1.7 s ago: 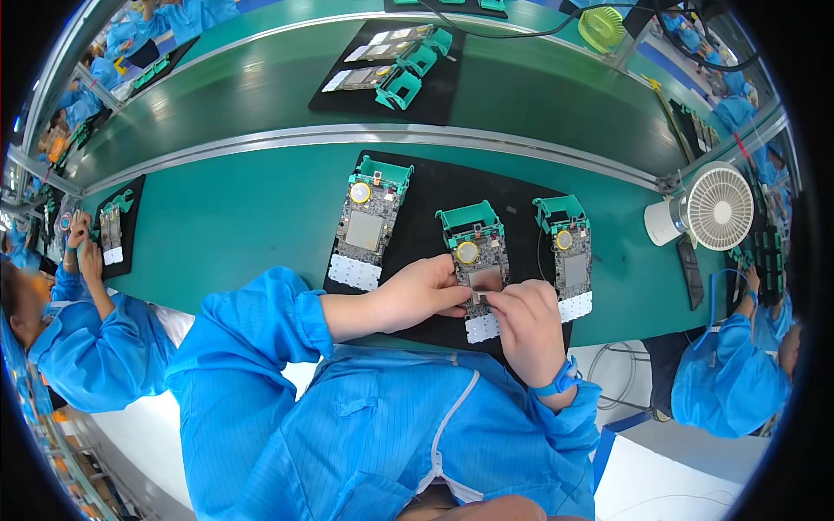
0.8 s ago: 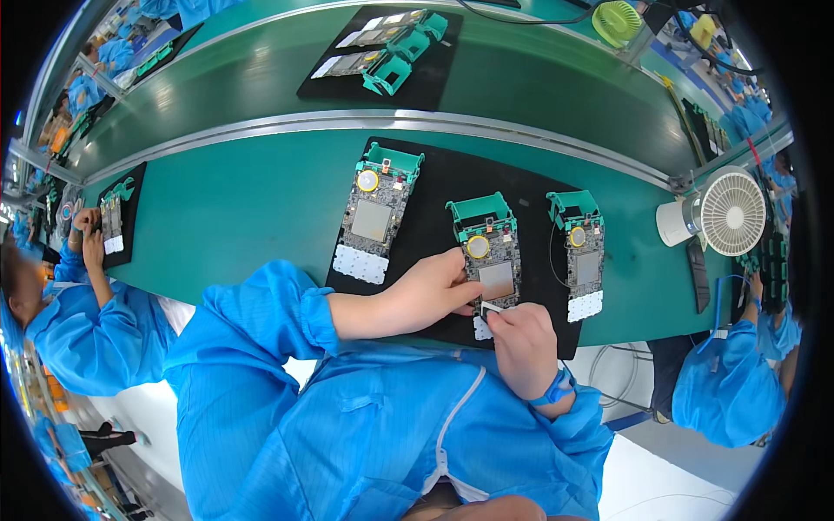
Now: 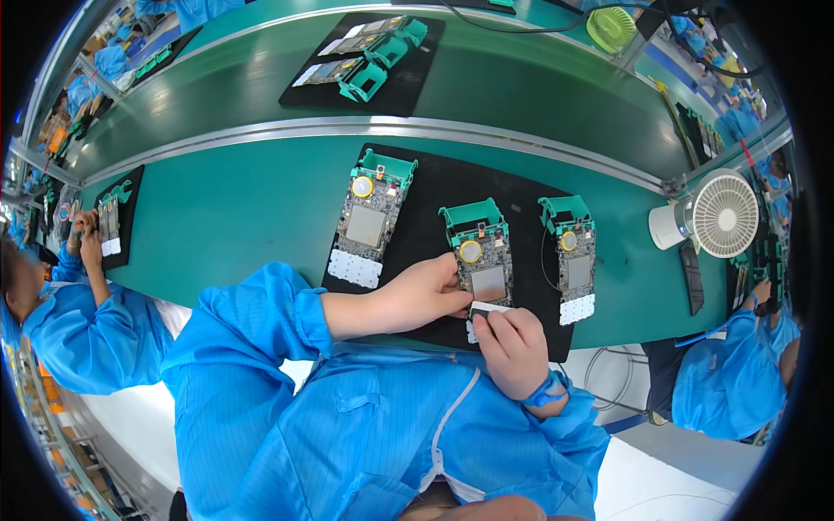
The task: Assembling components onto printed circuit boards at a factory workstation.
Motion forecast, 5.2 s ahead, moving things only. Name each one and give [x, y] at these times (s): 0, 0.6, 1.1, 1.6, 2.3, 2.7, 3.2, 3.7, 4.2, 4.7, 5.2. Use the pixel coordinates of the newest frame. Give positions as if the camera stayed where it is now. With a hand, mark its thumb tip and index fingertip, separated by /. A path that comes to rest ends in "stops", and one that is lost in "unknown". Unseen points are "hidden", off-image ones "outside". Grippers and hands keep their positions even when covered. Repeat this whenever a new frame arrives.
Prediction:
circuit board with green plastic bracket: [482, 268] [479, 268] [476, 268] [475, 282] [470, 307] [469, 308] [470, 310] [473, 312] [484, 314] stops
small black tool with white edge: [487, 311] [485, 315] [588, 302] [530, 290] [503, 303] [499, 302] [500, 302] [508, 313] [477, 329] stops
left hand: [471, 299]/[480, 276] [471, 300]/[480, 276] [465, 295]/[483, 261] [442, 336]/[451, 321] [463, 315]/[478, 292] [455, 319]/[467, 308] [458, 318]/[467, 307] [458, 315]/[466, 306] [457, 317]/[463, 309] [458, 318]/[465, 310] [459, 316]/[471, 309]
right hand: [485, 336]/[477, 322] [489, 339]/[480, 324] [577, 317]/[575, 304] [518, 319]/[521, 308] [481, 321]/[488, 305] [479, 321]/[487, 304] [480, 320]/[487, 305] [488, 326]/[492, 310] [463, 333]/[472, 315] [463, 327]/[468, 320] [467, 327]/[471, 320]

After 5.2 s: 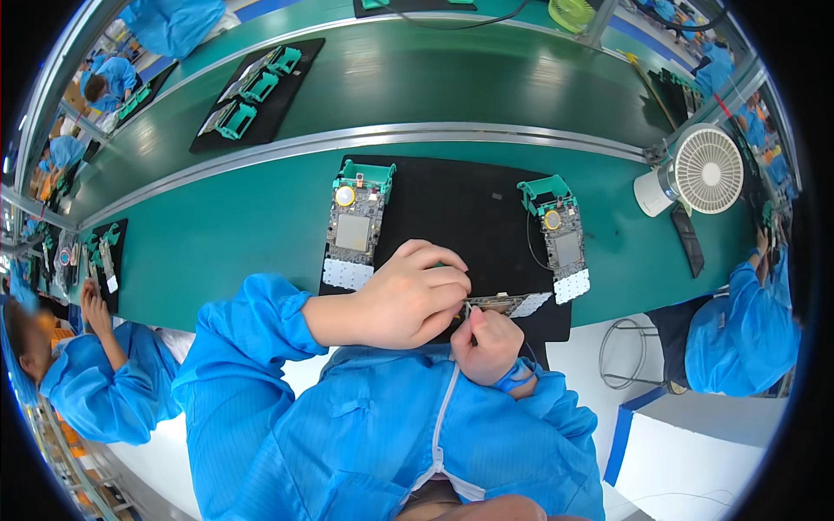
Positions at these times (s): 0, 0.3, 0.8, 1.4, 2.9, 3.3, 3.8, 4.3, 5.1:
circuit board with green plastic bracket: [481, 303] [473, 327] [438, 267] [453, 234] [435, 233] stops
circuit board with green plastic bracket: [560, 236] [560, 236] [560, 236] [560, 236] [560, 236] [517, 254] [516, 254] [523, 256] [524, 286]
small black tool with white edge: [470, 319] [532, 337] [492, 233] [494, 229] [576, 289] [539, 294] [529, 298] [554, 296] [552, 305]
left hand: [451, 308]/[462, 300] [436, 324]/[443, 314] [451, 240]/[477, 220] [458, 212]/[482, 183] [490, 299]/[492, 282] [490, 299]/[494, 285] [490, 296]/[499, 286] [506, 297]/[497, 265] [505, 249]/[542, 240]
right hand: [463, 319]/[465, 311] [489, 345]/[499, 331] [468, 275]/[471, 264] [472, 250]/[465, 247] [564, 298]/[586, 269] [531, 298]/[542, 276] [525, 304]/[532, 286] [531, 318]/[545, 299] [552, 316]/[549, 307]

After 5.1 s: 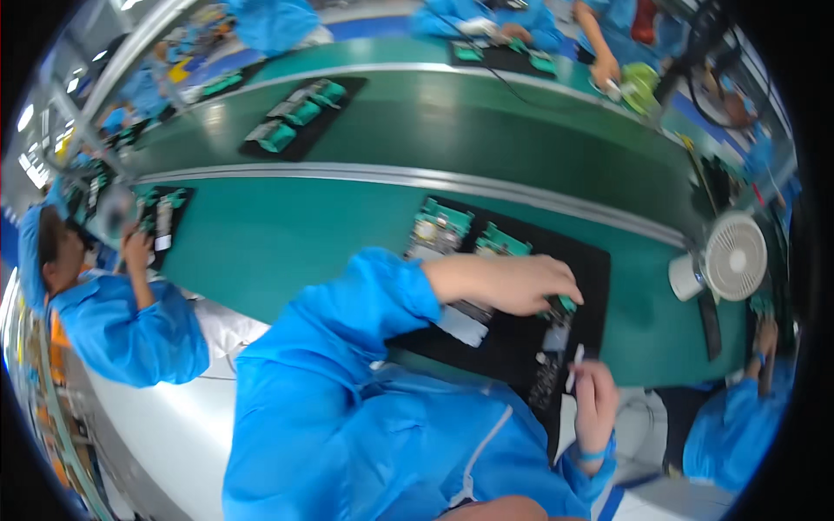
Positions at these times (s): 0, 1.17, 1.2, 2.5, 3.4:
small black tool with white edge: [576, 369] [583, 314] [584, 314] [580, 305] [570, 312]
left hand: [545, 309]/[580, 306] [561, 326]/[574, 306] [560, 325]/[573, 306] [542, 306]/[565, 301] [543, 318]/[564, 303]
right hand: [574, 379]/[573, 370] [587, 323]/[585, 307] [587, 322]/[585, 306] [568, 315]/[574, 318] [565, 320]/[562, 326]

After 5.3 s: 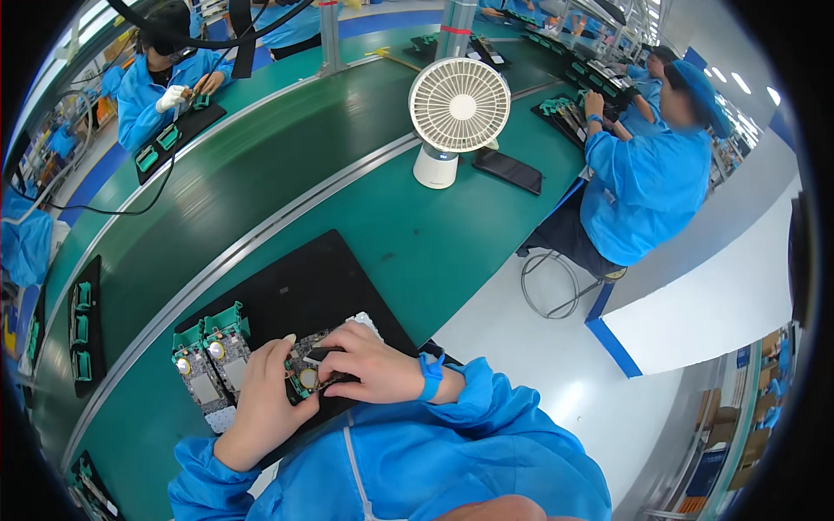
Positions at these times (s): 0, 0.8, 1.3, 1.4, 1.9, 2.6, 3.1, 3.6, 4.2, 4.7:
circuit board with green plastic bracket: [321, 359] [336, 353] stops
small black tool with white edge: [318, 356] [342, 348] [350, 342] [349, 342] [340, 336] [342, 341] [340, 344] [349, 338] [356, 376] [356, 376]
left hand: [311, 395]/[291, 339] [331, 392]/[308, 345] [334, 396]/[330, 391] stops
right hand: [331, 387]/[330, 377] [348, 376]/[349, 368] [355, 376]/[357, 368] [355, 377]/[357, 369] [349, 373]/[349, 364] [349, 372]/[353, 364] [349, 372]/[352, 366] [355, 367]/[350, 361] [356, 379]/[344, 370] [354, 380]/[346, 373]

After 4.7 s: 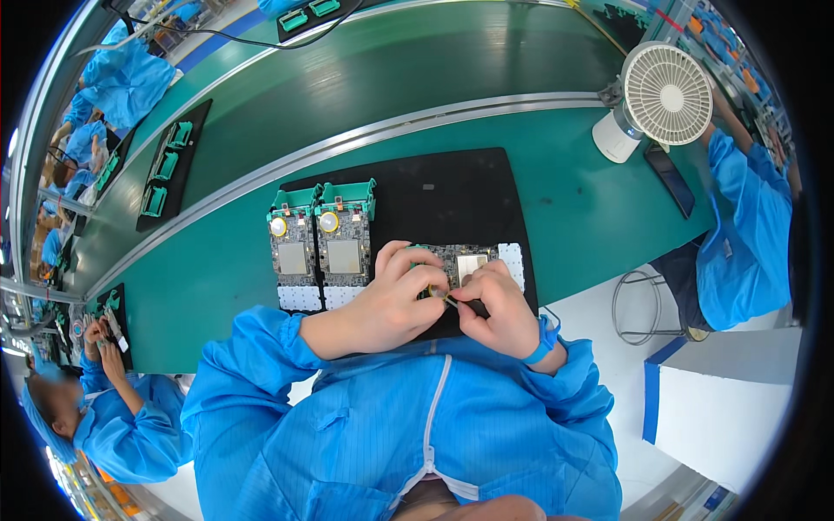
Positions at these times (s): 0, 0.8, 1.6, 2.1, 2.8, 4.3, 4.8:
circuit board with green plastic bracket: [457, 272] [457, 271] [458, 271] [458, 272] [453, 255] [468, 269] [470, 268]
small black tool with white edge: [465, 306] [492, 304] [484, 302] [509, 263] [526, 260] [489, 253] [476, 216]
left hand: [433, 314]/[428, 313] [437, 310]/[433, 303] [435, 311]/[449, 304] [442, 306]/[458, 252] [398, 257]/[399, 224] [451, 243]/[457, 221] [453, 244]/[458, 219]
right hand: [459, 309]/[459, 299] [481, 305]/[484, 291] [476, 305]/[479, 292] [509, 264]/[505, 250] [534, 264]/[524, 244] [489, 264]/[493, 265] [470, 235]/[472, 234]

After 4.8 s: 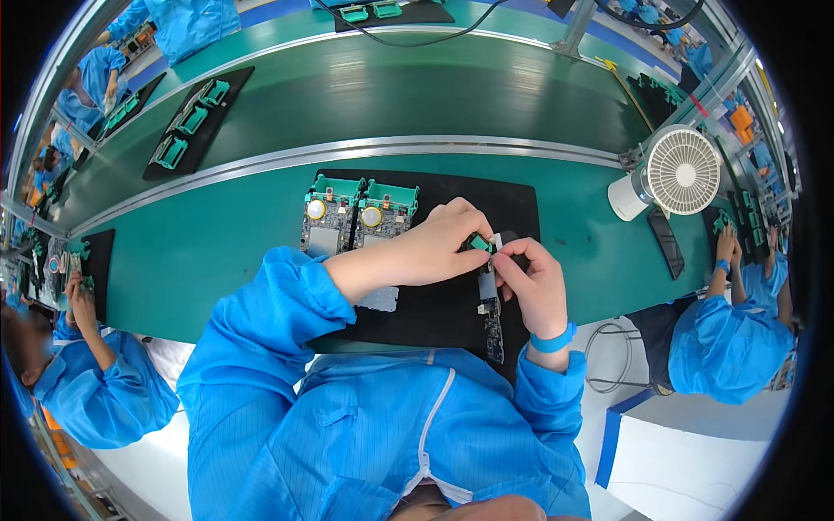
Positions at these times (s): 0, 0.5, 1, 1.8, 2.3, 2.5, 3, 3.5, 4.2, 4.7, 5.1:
circuit board with green plastic bracket: [487, 289] [487, 289] [487, 289] [491, 285] [489, 285] [487, 287] [481, 295] [485, 285] [474, 280] stops
small black tool with white edge: [506, 242] [504, 242] [503, 242] [545, 273] [529, 290] [541, 274] [508, 303] [544, 306] [488, 303] [477, 310] [480, 307]
left hand: [481, 264]/[488, 242] [481, 262]/[486, 243] [480, 263]/[485, 244] [464, 273]/[475, 241] [453, 281]/[456, 255] [444, 284]/[447, 262] [448, 297]/[475, 248] [439, 318]/[446, 289] [464, 306]/[473, 295] [465, 306]/[475, 298] [460, 298]/[465, 293]
right hand: [497, 258]/[499, 258] [496, 256]/[496, 258] [497, 257]/[498, 256] [526, 288]/[530, 277] [523, 299]/[524, 299] [531, 290]/[531, 283] [506, 312]/[513, 288] [541, 305]/[548, 285] [484, 305]/[489, 286] [475, 308]/[479, 296] [480, 309]/[487, 293]

